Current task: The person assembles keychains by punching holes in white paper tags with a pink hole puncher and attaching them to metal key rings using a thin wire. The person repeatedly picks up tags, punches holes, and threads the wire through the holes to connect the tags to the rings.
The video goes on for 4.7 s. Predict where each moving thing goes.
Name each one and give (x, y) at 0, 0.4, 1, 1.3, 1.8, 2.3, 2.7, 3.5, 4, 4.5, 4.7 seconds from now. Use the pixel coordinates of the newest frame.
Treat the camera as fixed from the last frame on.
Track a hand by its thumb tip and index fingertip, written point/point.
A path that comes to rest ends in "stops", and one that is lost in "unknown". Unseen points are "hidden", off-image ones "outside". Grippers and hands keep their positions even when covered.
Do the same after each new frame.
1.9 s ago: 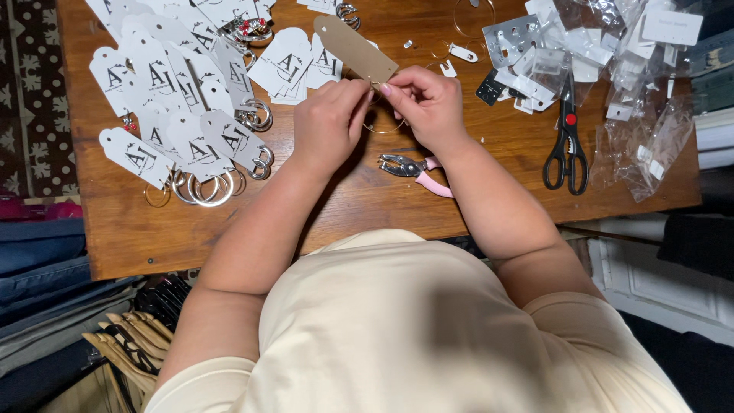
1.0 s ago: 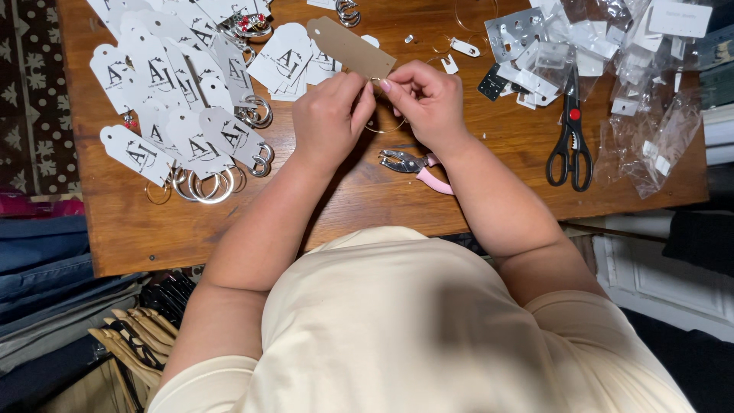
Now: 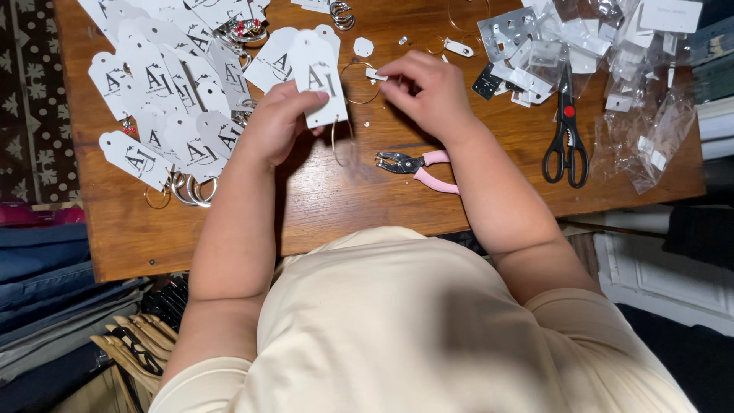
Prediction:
white paper tag with brown back: (318, 78) (339, 115) (348, 124) stops
thin wire hoop: (342, 142) (349, 161) stops
thin wire hoop: (360, 83) (376, 87) (398, 64) (372, 81) (375, 109) (365, 99) (373, 98) (357, 91) (323, 88) (377, 109) (377, 111)
small white plastic tab: (375, 73) hidden hidden hidden hidden (396, 93) (392, 89) (363, 125) (405, 104) hidden hidden
left hand: (326, 98)/(327, 100) (333, 109)/(308, 100) (351, 86)/(350, 83) (358, 88)/(359, 93) (367, 97)/(370, 97) (344, 83)/(341, 94) (353, 84)/(350, 97) (330, 76)/(333, 88) (309, 69)/(307, 82) (353, 96)/(362, 103) (361, 104)/(367, 102)
right hand: (380, 85)/(379, 77) (386, 104)/(391, 104) (398, 84)/(397, 90) (379, 95)/(383, 100) (376, 94)/(378, 94) (401, 96)/(398, 70) (397, 84)/(392, 79) (368, 126)/(366, 118) (406, 103)/(409, 100) (385, 93)/(383, 92) (385, 92)/(385, 94)

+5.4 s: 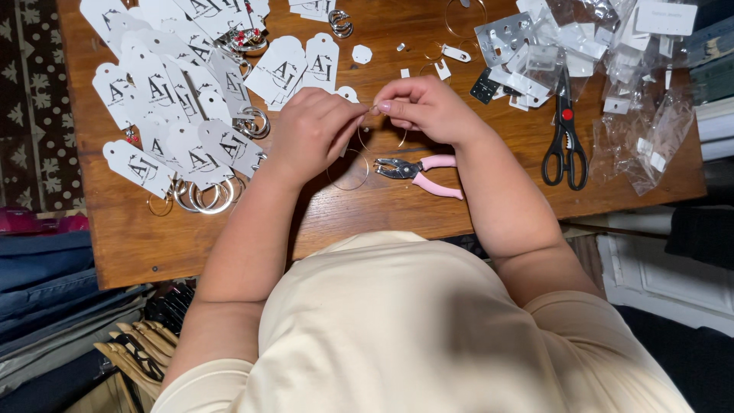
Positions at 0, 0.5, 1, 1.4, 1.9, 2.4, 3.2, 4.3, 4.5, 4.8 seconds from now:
white paper tag with brown back: (343, 115) (343, 115) (340, 124) (334, 121) (338, 129) (339, 132) (335, 143) (306, 87) (309, 86) (303, 83)
thin wire hoop: (347, 170) (347, 170) (347, 167) (339, 168) (334, 167) (333, 166) (338, 179) (351, 93) (351, 93) (345, 89)
thin wire hoop: (382, 131) (391, 148) (391, 105) (389, 101) (387, 92) (386, 89) (393, 97) (379, 77) (375, 78) (370, 79)
left hand: (361, 114)/(365, 110) (366, 118)/(370, 116) (331, 158)/(322, 152) (340, 136)/(315, 113) (338, 145)/(326, 107) (338, 148)/(337, 101) (335, 137)/(326, 115) (302, 86)/(293, 78) (304, 86)/(300, 77) (295, 80)/(292, 70)
right hand: (380, 107)/(374, 113) (378, 126)/(372, 132) (392, 87)/(381, 73) (394, 86)/(387, 90) (395, 110)/(398, 105) (391, 114)/(393, 114) (394, 114)/(401, 112) (399, 72)/(401, 90) (395, 75)/(395, 92) (387, 81)/(389, 98)

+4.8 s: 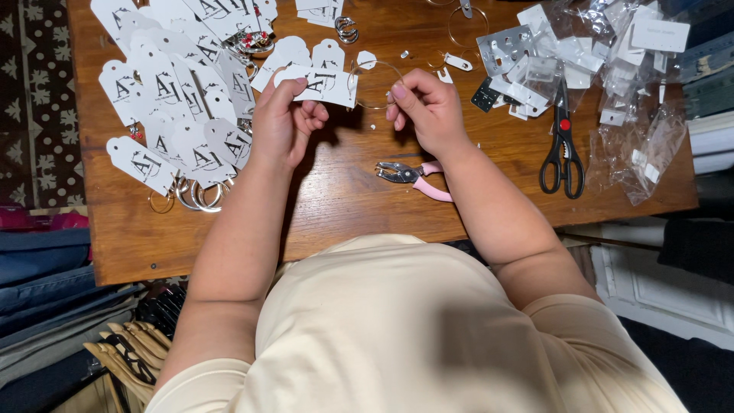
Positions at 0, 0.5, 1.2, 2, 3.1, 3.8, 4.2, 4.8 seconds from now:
white paper tag with brown back: (317, 85) (310, 78) (332, 96) (369, 59) (362, 77) (189, 88) (141, 78) (161, 65)
thin wire hoop: (351, 94) (346, 104) (365, 111) (383, 95) (383, 112) (211, 132) (164, 123) (174, 118)
thin wire hoop: (377, 85) (365, 101) (372, 117) (390, 98) (380, 116) (221, 130) (180, 115) (186, 115)
left hand: (303, 83)/(301, 74) (298, 80)/(291, 81) (321, 98)/(316, 94) (372, 124)/(374, 117) (367, 122)/(366, 123) (199, 90)/(189, 107) (120, 60)/(104, 71) unknown
right hand: (394, 87)/(395, 104) (383, 97)/(385, 114) (362, 121)/(369, 98) (403, 77)/(401, 102) (400, 98)/(389, 95) (374, 133)/(369, 124) (373, 122)/(370, 119) (398, 87)/(393, 83)

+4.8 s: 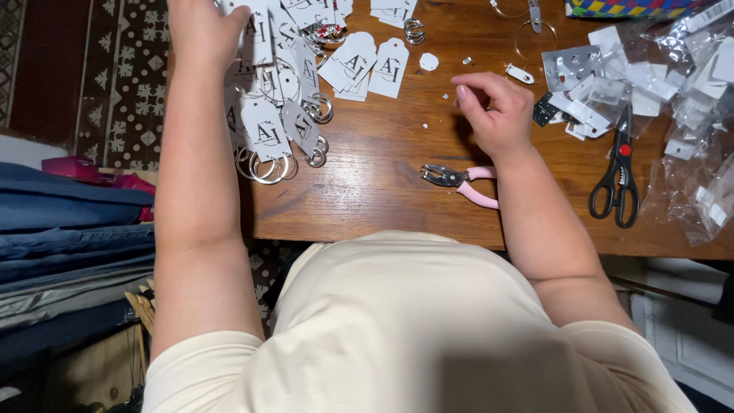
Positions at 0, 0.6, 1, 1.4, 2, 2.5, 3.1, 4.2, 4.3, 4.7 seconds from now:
pink-handled hole puncher: (463, 180) (463, 180) (460, 179) (465, 180) (476, 141) (470, 137) (464, 142) stops
white paper tag with black logo: (389, 68) (389, 68) (389, 68) (392, 65) (457, 60) (417, 76) (417, 78) (424, 90) stops
right hand: (460, 87)/(455, 84) (472, 170)/(474, 136) (475, 207)/(477, 164) (483, 204)/(480, 166) (487, 165)/(470, 139) (462, 163)/(468, 134) (471, 164)/(454, 139) (464, 153)/(455, 154) (464, 152)/(455, 154) (466, 156)/(460, 161)

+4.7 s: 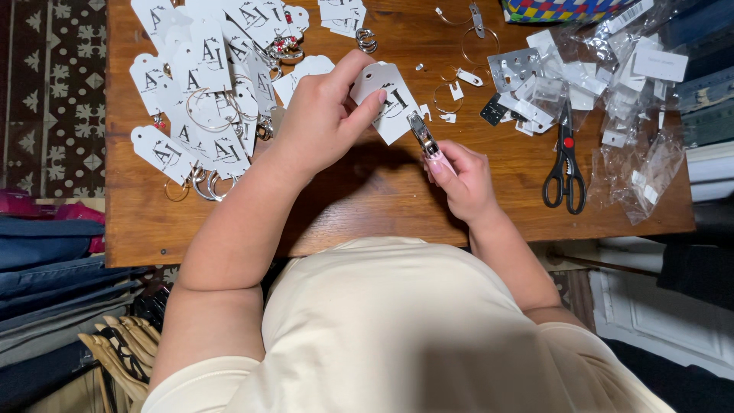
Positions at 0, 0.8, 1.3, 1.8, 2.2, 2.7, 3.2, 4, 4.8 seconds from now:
pink-handled hole puncher: (429, 149) (424, 172) (412, 180) (406, 170) (408, 173) (410, 174) (411, 174) (409, 181) (439, 182)
white paper tag with black logo: (387, 102) (382, 101) (386, 103) (385, 101) (387, 102) (388, 105) (388, 104) (386, 105) (375, 130)
left hand: (382, 94)/(373, 80) (378, 93)/(370, 78) (380, 92)/(375, 78) (380, 92)/(373, 77) (381, 93)/(375, 77) (382, 94)/(377, 81) (383, 95)/(377, 82) (380, 100)/(377, 85) (370, 126)/(365, 100)
right hand: (431, 160)/(425, 165) (426, 190)/(402, 168) (431, 208)/(393, 174) (410, 196)/(396, 167) (410, 201)/(398, 175) (413, 200)/(398, 177) (414, 199)/(398, 178) (429, 203)/(392, 178) (467, 107)/(466, 96)

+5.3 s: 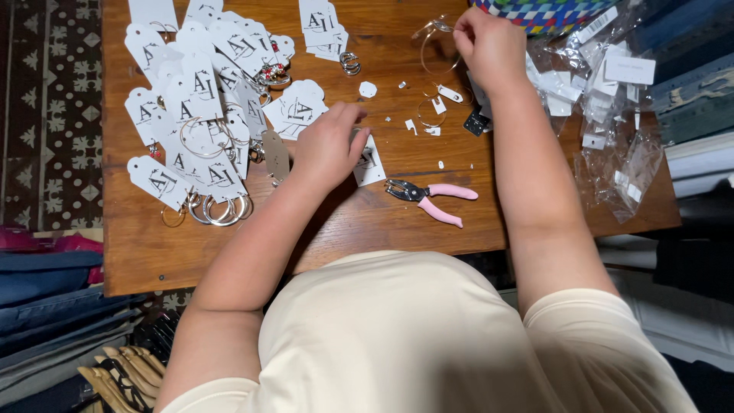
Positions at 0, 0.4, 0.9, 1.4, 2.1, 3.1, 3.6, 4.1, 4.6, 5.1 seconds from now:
thin wire hoop with plastic tab: (440, 47) (399, 120) (406, 139) (396, 133) (414, 129) (401, 123) (379, 123) (402, 120) stops
left hand: (366, 129)/(361, 115) (385, 114)/(386, 110) (386, 131)/(392, 132) (382, 143)/(374, 145) (382, 135)/(380, 135) (359, 102)/(367, 90) (360, 101)/(374, 94) (368, 125)/(388, 117) (375, 117)/(378, 112) (379, 121)/(380, 120)
right hand: (458, 35)/(461, 35) (410, 109)/(410, 109) (401, 127)/(397, 130) (396, 135)/(392, 137) (412, 117)/(410, 118) (405, 129)/(409, 130) (384, 143)/(382, 138) (407, 107)/(400, 117) (405, 110)/(397, 119) (394, 123)/(390, 127)

